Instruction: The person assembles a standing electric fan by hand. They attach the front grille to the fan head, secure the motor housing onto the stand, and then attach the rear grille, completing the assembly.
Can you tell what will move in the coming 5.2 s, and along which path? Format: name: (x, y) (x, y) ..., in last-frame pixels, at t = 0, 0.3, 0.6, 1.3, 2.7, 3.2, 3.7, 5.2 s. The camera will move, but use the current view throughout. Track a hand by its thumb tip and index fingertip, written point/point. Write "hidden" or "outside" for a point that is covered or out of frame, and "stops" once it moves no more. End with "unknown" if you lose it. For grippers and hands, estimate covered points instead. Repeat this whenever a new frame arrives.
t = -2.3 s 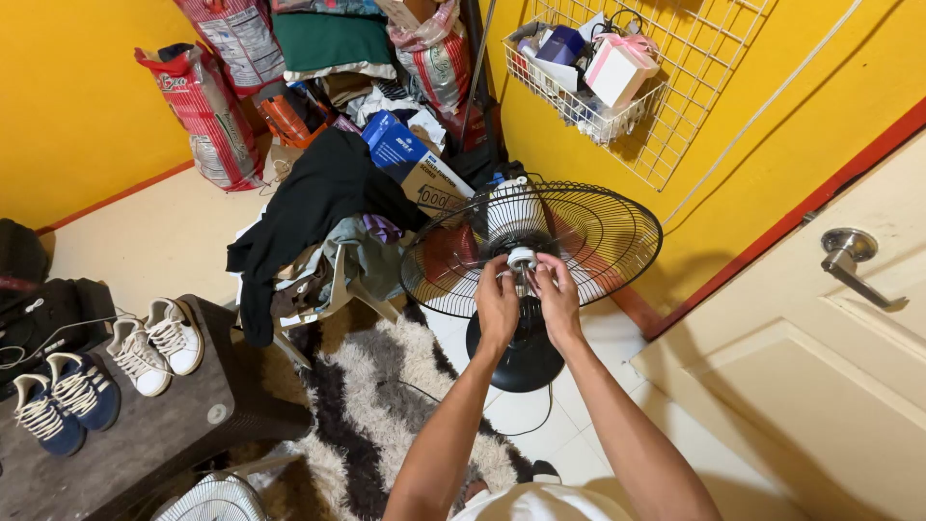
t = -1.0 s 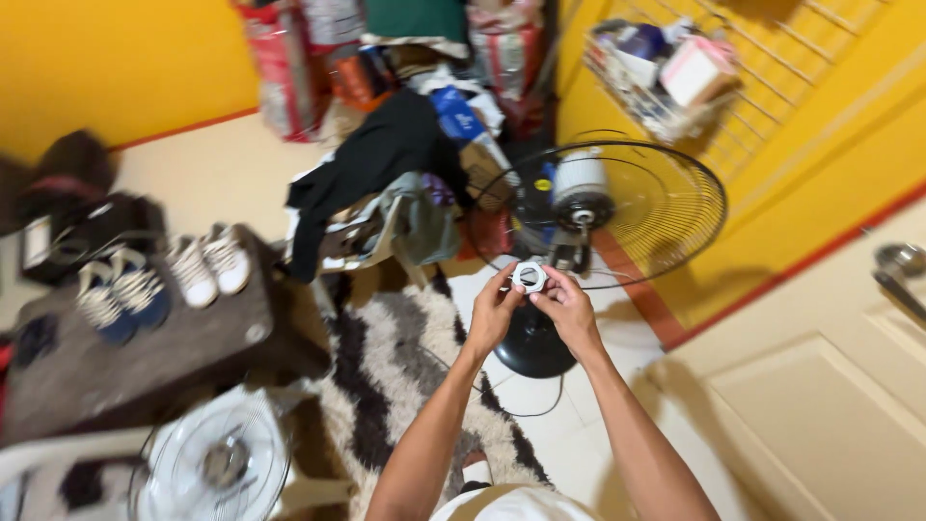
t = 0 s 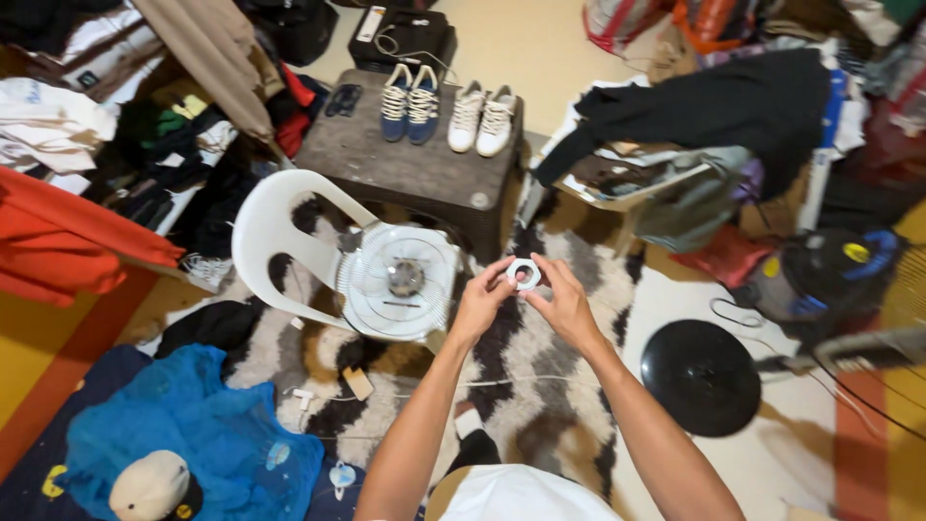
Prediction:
white plastic lock nut: (522, 274) (491, 244) (479, 210) (462, 178) (468, 187) stops
black wire rear fan grille: (890, 369) (890, 369) (890, 369) (890, 369) (890, 369) (890, 369) (890, 369) (912, 304)
left hand: (513, 279)/(514, 258) (478, 256)/(476, 233) (473, 218)/(465, 191) (461, 174)/(450, 161) (421, 163)/(400, 147) (497, 195)/(489, 167) (738, 275)/(743, 237) (864, 236)/(841, 197)
right hand: (521, 294)/(533, 254) (485, 255)/(493, 219) (482, 210)/(480, 180) (486, 174)/(484, 160) (499, 153)/(510, 127) (575, 218)/(591, 193) (827, 355)/(865, 334) outside

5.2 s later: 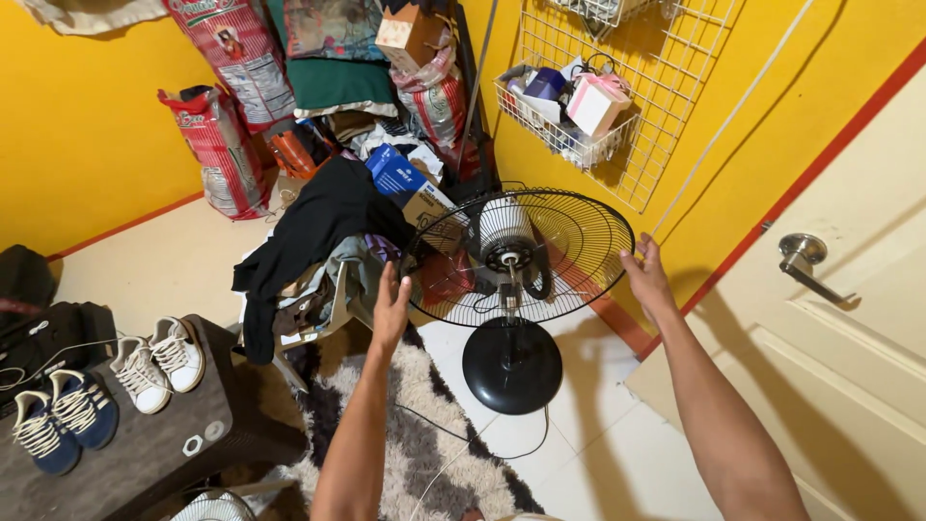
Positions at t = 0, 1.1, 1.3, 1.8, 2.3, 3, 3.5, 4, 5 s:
black wire rear fan grille: (515, 256) (517, 254) (517, 254) (519, 260) (521, 281) (446, 336) (366, 406) (357, 405) (368, 402)
left hand: (408, 278)/(388, 261) (403, 270)/(396, 265) (402, 270)/(395, 266) (404, 275)/(397, 270) (402, 294)/(398, 287) (315, 345)/(330, 327) (225, 432)/(279, 419) (213, 458)/(233, 427) (275, 439)/(239, 431)
right hand: (623, 251)/(642, 235) (634, 247)/(625, 249) (637, 248)/(627, 250) (639, 256)/(631, 264) (644, 274)/(634, 277) (582, 294)/(574, 303) (505, 359)/(491, 350) (501, 342)/(485, 347) (473, 342)/(482, 320)

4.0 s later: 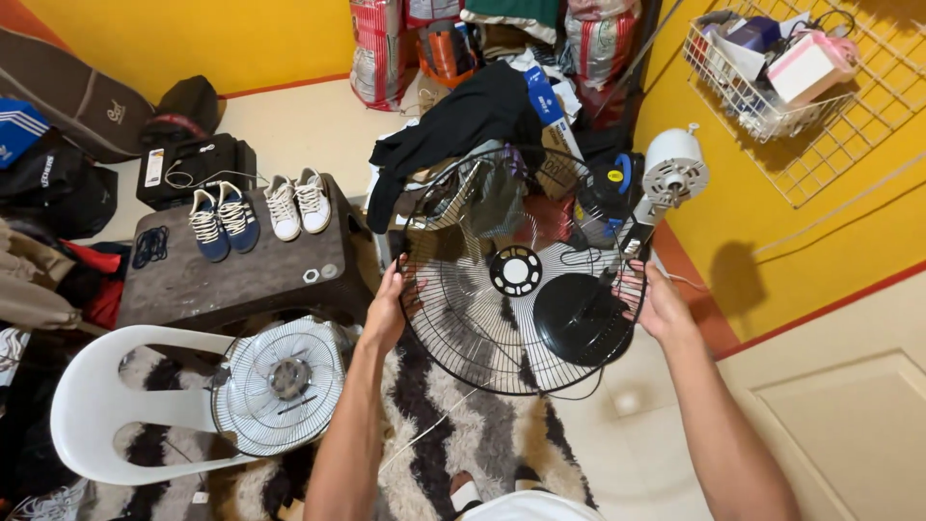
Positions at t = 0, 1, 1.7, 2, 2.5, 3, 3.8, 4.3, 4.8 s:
black wire rear fan grille: (517, 271) (521, 272) (437, 304) (353, 339) (285, 371) (285, 374) (290, 377) (281, 374) (301, 385)
left hand: (394, 271)/(406, 256) (441, 275)/(405, 263) (351, 335)/(333, 329) (260, 387)/(252, 383) (197, 428)/(191, 434) (227, 426)/(222, 433) (237, 424)/(223, 437) (232, 415)/(208, 428) (213, 320)/(179, 314)
right hand: (650, 265)/(628, 267) (628, 254)/(635, 241) (527, 272)/(533, 259) (428, 291)/(433, 276) (339, 313)/(344, 297) (320, 320)/(321, 305) (315, 328)/(314, 314) (306, 323)/(305, 304) (292, 278)/(294, 249)

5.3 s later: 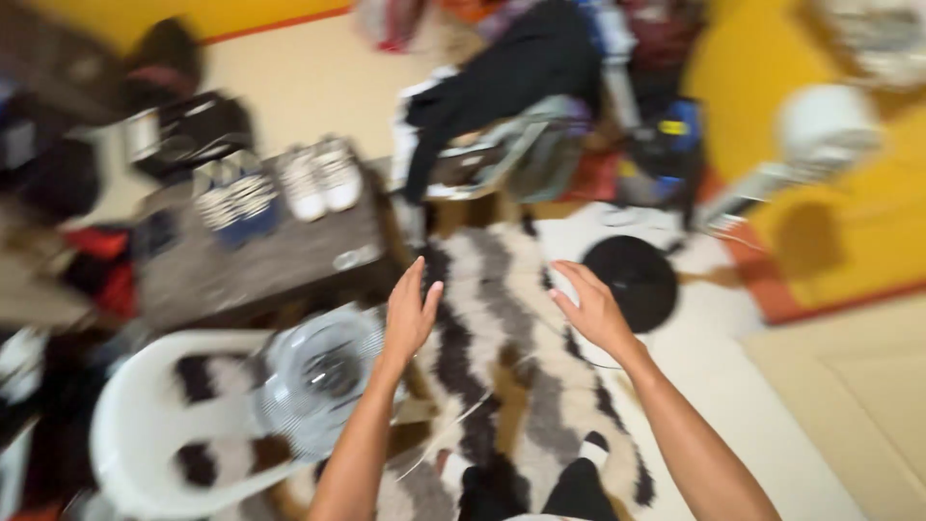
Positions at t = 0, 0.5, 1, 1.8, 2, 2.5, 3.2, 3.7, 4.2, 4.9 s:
pedestal fan body with white motor head: (745, 195) (745, 195) (745, 195) (766, 202) (764, 194) (718, 217) (725, 192) (713, 201) (706, 212) (645, 215)
left hand: (438, 286)/(418, 259) (746, 269)/(742, 249) (781, 216)/(781, 200) (834, 199)/(807, 169) (854, 176)/(827, 162) (781, 202)/(768, 197) (786, 177)/(777, 161) (769, 190)/(756, 174) (770, 199)/(752, 183) (698, 248)/(690, 240)
right hand: (555, 293)/(557, 265) (836, 299)/(836, 283) (889, 235)/(876, 251) (915, 132)/(909, 130) (895, 128)/(898, 101) (800, 196)/(784, 169) (794, 170)/(796, 165) (801, 175)/(790, 159) (793, 223)/(785, 219) (687, 272)/(685, 259)

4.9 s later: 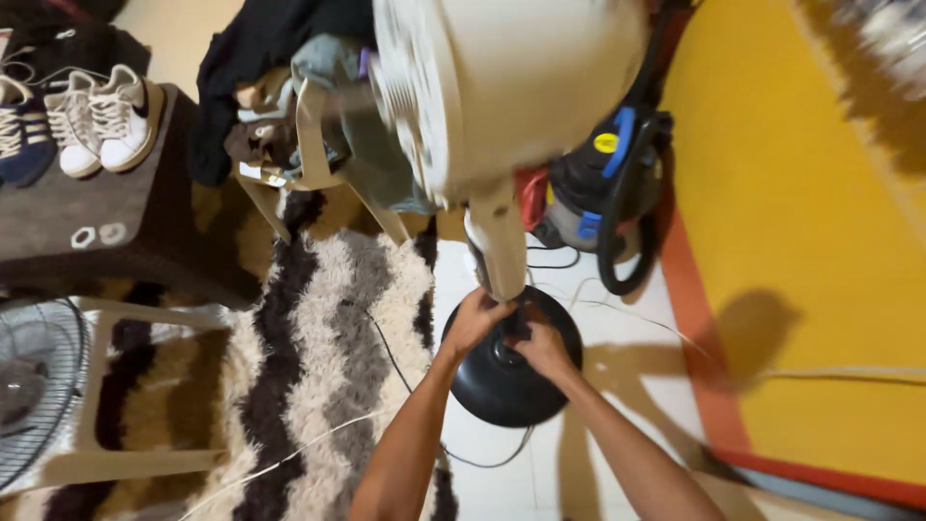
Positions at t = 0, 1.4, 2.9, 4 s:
pedestal fan body with white motor head: (495, 232) (508, 222) (512, 226) (516, 227)
left hand: (510, 306)/(510, 288) (534, 287)/(533, 295) (539, 291)/(535, 285) (538, 291)/(534, 287)
right hand: (507, 339)/(516, 315) (506, 309)/(517, 300) (506, 330)/(502, 311) (507, 311)/(523, 304)

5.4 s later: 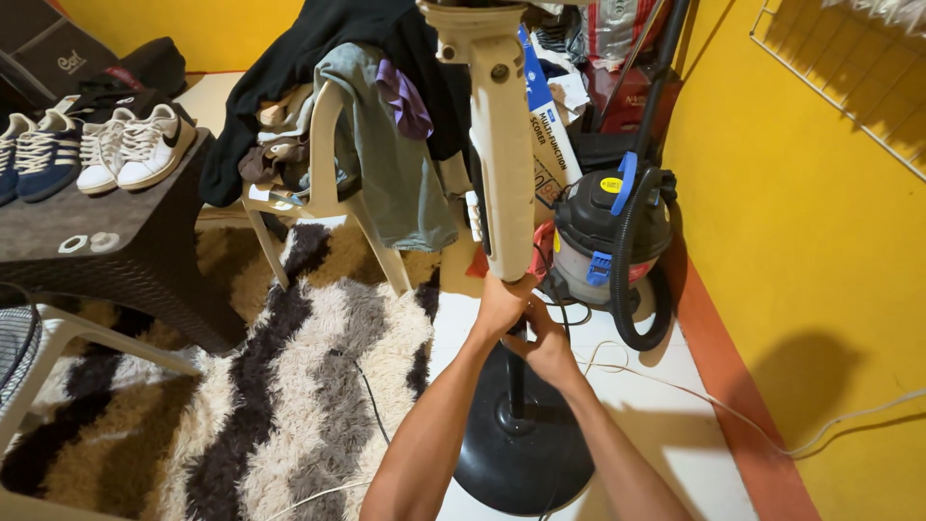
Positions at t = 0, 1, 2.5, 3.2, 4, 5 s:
pedestal fan body with white motor head: (505, 203) (500, 200) (495, 183) (500, 175) (509, 158) (502, 163)
left hand: (533, 277)/(528, 274) (536, 272)/(529, 268) (526, 263)/(526, 255) (522, 347)/(507, 330) (522, 351)/(509, 334) (520, 325)/(515, 314)
right hand: (504, 340)/(517, 295) (500, 337)/(516, 308) (501, 323)/(508, 313) (498, 303)/(497, 293) (500, 292)/(499, 278) (502, 299)/(498, 286)

